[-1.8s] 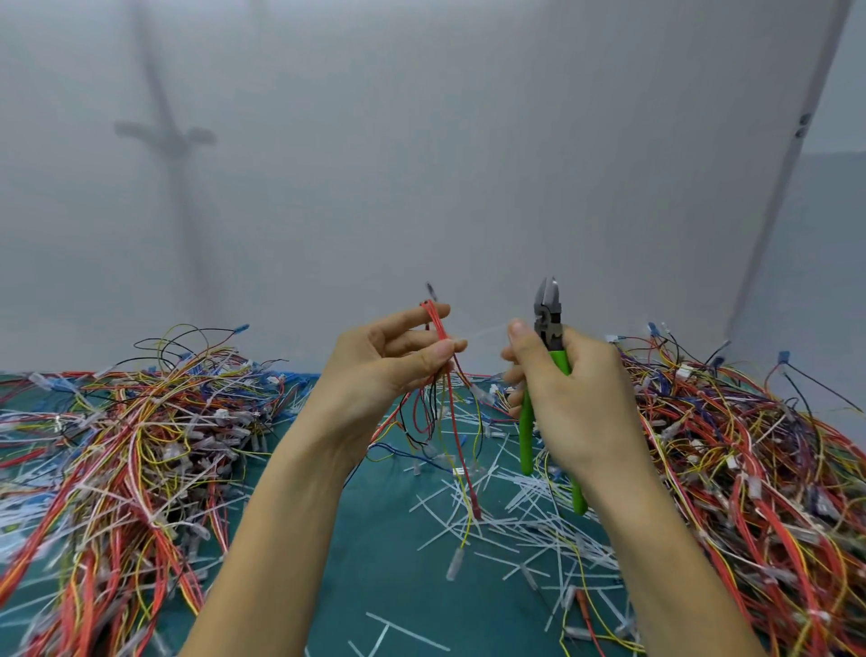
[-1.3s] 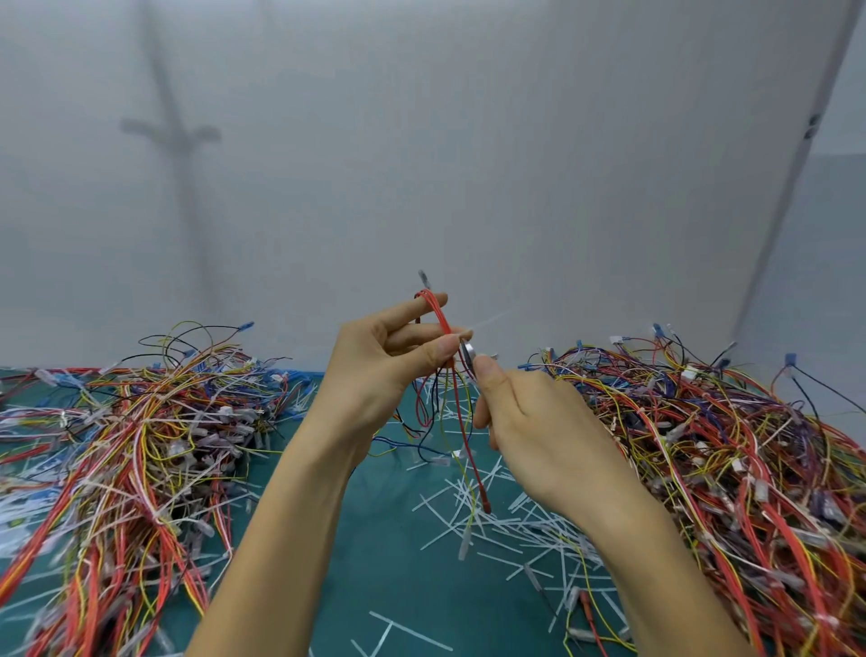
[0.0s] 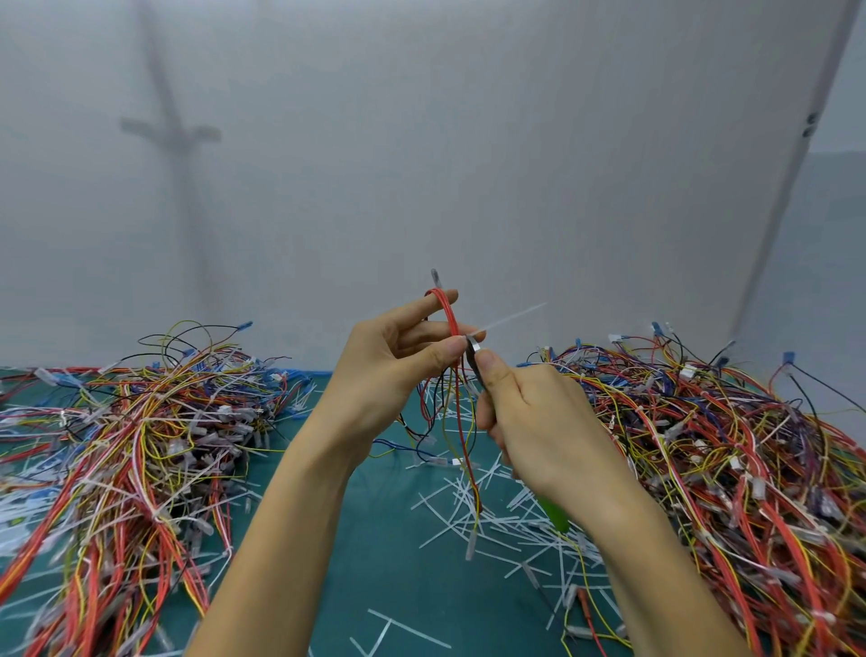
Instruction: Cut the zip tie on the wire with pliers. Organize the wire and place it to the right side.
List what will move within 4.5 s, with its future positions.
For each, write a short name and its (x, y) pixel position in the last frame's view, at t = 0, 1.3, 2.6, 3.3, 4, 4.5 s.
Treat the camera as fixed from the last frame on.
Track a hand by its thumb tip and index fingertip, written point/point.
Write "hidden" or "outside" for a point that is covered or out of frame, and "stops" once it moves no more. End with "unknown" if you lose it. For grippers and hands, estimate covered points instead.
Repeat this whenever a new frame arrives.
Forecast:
green-handled cutting pliers: (480, 373) (505, 391) (508, 410) (536, 566) (535, 525) (535, 525)
multicolored wire harness: (451, 328) (421, 313) (366, 357) (382, 294) (362, 303) (399, 362)
left hand: (460, 344)/(453, 294) (438, 324)/(405, 286) (362, 310)/(386, 311) (411, 368)/(421, 301) (392, 368)/(422, 369) (445, 404)/(493, 379)
right hand: (480, 340)/(483, 431) (460, 400)/(472, 415) (462, 434)/(473, 439) (507, 493)/(521, 466) (499, 426)/(514, 418) (416, 358)/(424, 322)

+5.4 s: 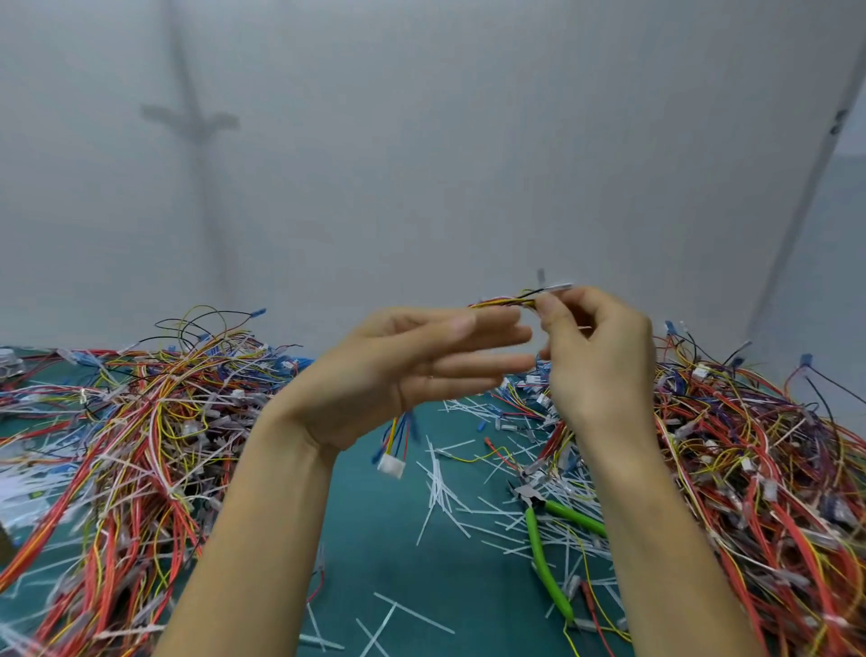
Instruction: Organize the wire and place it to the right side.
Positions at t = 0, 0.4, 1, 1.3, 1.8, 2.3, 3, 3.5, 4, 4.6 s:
multicolored wire harness: (507, 301) (509, 284) (450, 389) (464, 394) (503, 390) (522, 384) (452, 387) (432, 373) (444, 362) (508, 315)
left hand: (473, 322)/(518, 315) (440, 316)/(469, 395) (425, 315)/(450, 298) (469, 332)/(483, 306) (481, 332)/(503, 304) (469, 303)/(506, 297) (445, 323)/(468, 310) (419, 296)/(435, 271) (416, 286)/(427, 272) (433, 263)/(439, 294)
right hand: (541, 289)/(530, 303) (554, 278)/(541, 281) (535, 364)/(499, 384) (499, 322)/(488, 333) (491, 307)/(501, 332) (516, 298)/(509, 313) (544, 333)/(516, 338) (571, 293)/(548, 299) (441, 366)/(450, 372) (492, 311)/(489, 320)

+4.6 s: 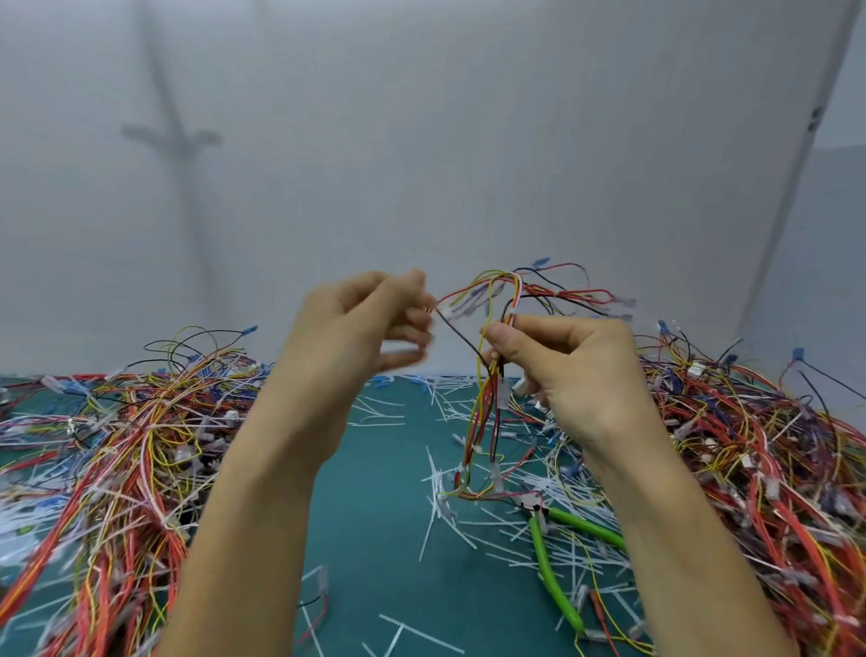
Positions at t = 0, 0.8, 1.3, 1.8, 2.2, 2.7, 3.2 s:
multicolored wire harness: (503, 325) (450, 344) (408, 323) (428, 300) (435, 311) (418, 311) (420, 311)
left hand: (425, 277)/(433, 307) (455, 337)/(458, 325) (407, 311)/(410, 287) (422, 314)/(430, 271) (432, 306)/(401, 285) (393, 303)/(397, 292) (382, 291)/(380, 285)
right hand: (486, 322)/(484, 332) (525, 309)/(506, 284) (431, 438)/(431, 394) (445, 405)/(431, 393) (454, 362)/(435, 352) (464, 371)/(427, 347) (471, 374)/(440, 353)

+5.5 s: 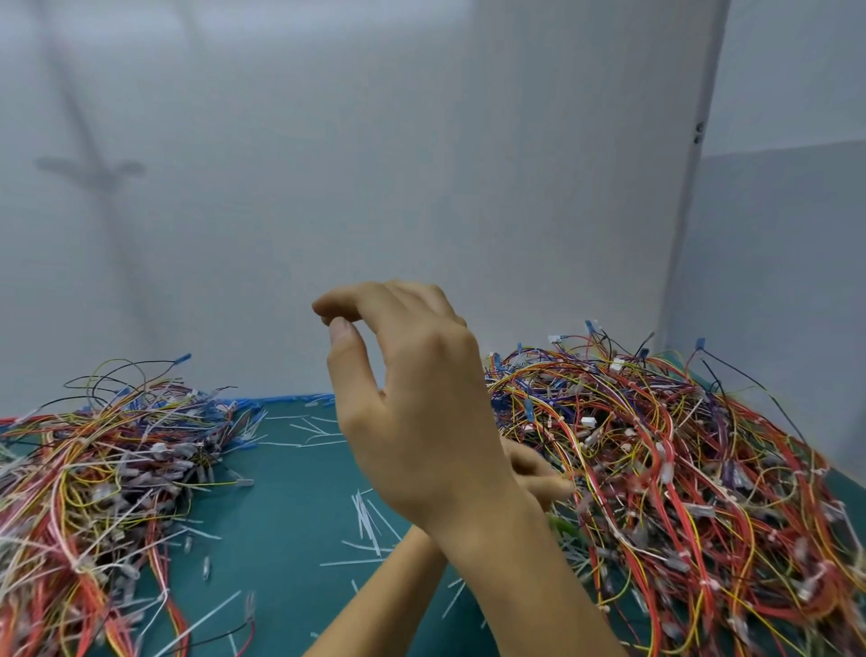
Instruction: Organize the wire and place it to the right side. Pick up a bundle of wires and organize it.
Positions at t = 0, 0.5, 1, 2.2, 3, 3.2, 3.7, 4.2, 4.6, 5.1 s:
multicolored wire harness: hidden hidden hidden (195, 563) (204, 490) (227, 467) (335, 459) (408, 451) (405, 492) (420, 495)
multicolored wire harness: hidden hidden hidden hidden hidden hidden hidden (246, 446) (240, 454) (292, 431)
right hand: (342, 322)/(316, 307) (342, 323)/(318, 312) (381, 333)/(365, 326) (340, 386)/(336, 392) (341, 383)/(337, 393) (355, 371)/(349, 379) (357, 379)/(348, 399) (399, 376)/(386, 406) (364, 399)/(365, 425) (375, 414)/(372, 437)

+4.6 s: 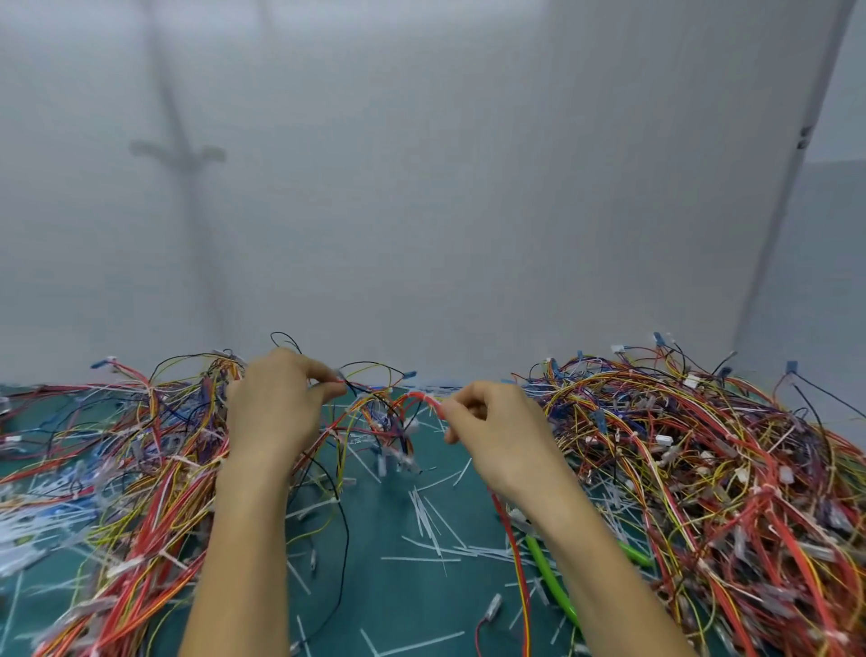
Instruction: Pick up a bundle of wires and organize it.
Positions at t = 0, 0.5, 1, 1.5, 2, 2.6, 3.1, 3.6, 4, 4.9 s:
multicolored wire harness: (495, 499) (507, 503) (507, 502) (458, 490) (419, 513) (391, 505) (415, 482) (483, 448) (470, 446) (495, 437)
multicolored wire harness: (314, 440) (362, 422) (354, 427) (352, 455) (369, 439) (392, 388) (349, 331) (349, 332) (363, 432) (422, 485)
left hand: (343, 378)/(343, 381) (348, 403)/(333, 417) (342, 418)/(328, 408) (339, 450)/(333, 444) (409, 423)/(367, 442) (424, 381)/(396, 382) (352, 317)/(363, 344) (347, 312)/(352, 334) (365, 384)/(361, 402) (467, 462)/(458, 433)
right hand: (442, 397)/(441, 424) (452, 413)/(447, 436) (446, 400)/(443, 421) (437, 427)/(457, 451) (413, 414)/(439, 478) (395, 405)/(398, 444) (427, 395)/(432, 410) (492, 353)/(492, 367) (466, 355)/(469, 370) (490, 332)/(483, 343)

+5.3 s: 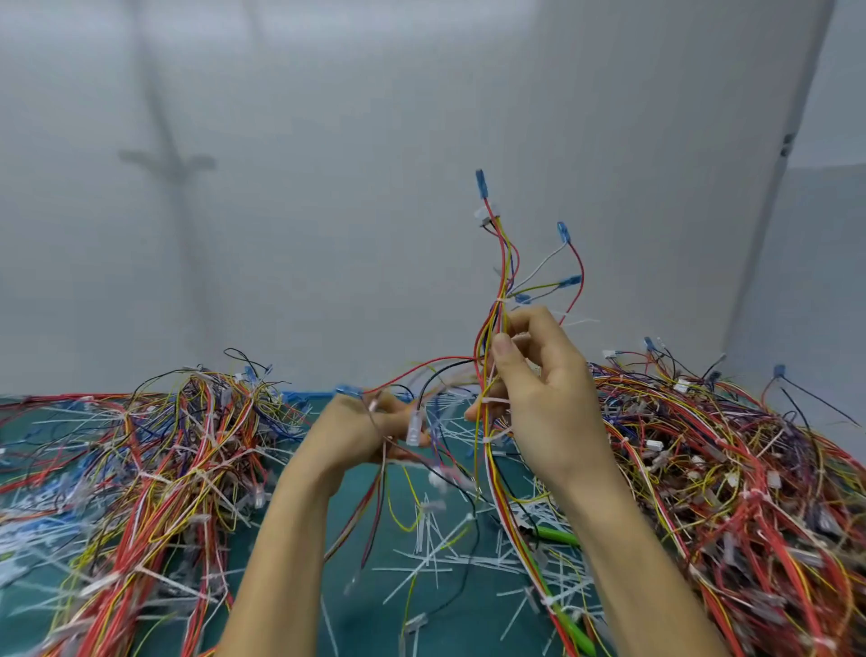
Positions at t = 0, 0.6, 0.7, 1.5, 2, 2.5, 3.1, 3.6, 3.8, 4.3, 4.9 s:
multicolored wire harness: (487, 440) (527, 441) (517, 440) (551, 430) (522, 423) (501, 424) (465, 431) (430, 433) (433, 431) (426, 425) (448, 430)
multicolored wire harness: (382, 454) (337, 381) (347, 377) (313, 365) (279, 396) (299, 427) (267, 496) stops
left hand: (427, 415)/(418, 427) (340, 363)/(351, 369) (350, 359)/(363, 362) (309, 355)/(319, 361) (297, 405)/(262, 395) (295, 450)/(269, 423) (451, 329)/(458, 370) (432, 353)/(441, 351) (421, 352)/(434, 343) (419, 347)/(423, 322) (442, 344)/(442, 314)
right hand: (496, 331)/(490, 348) (528, 330)/(517, 352) (525, 331)/(513, 354) (580, 309)/(563, 331) (563, 308)/(552, 323) (533, 321)/(521, 331) (492, 346)/(459, 327) (476, 368)/(442, 368) (479, 356)/(464, 369) (424, 405)/(419, 411) (433, 389)/(446, 393)

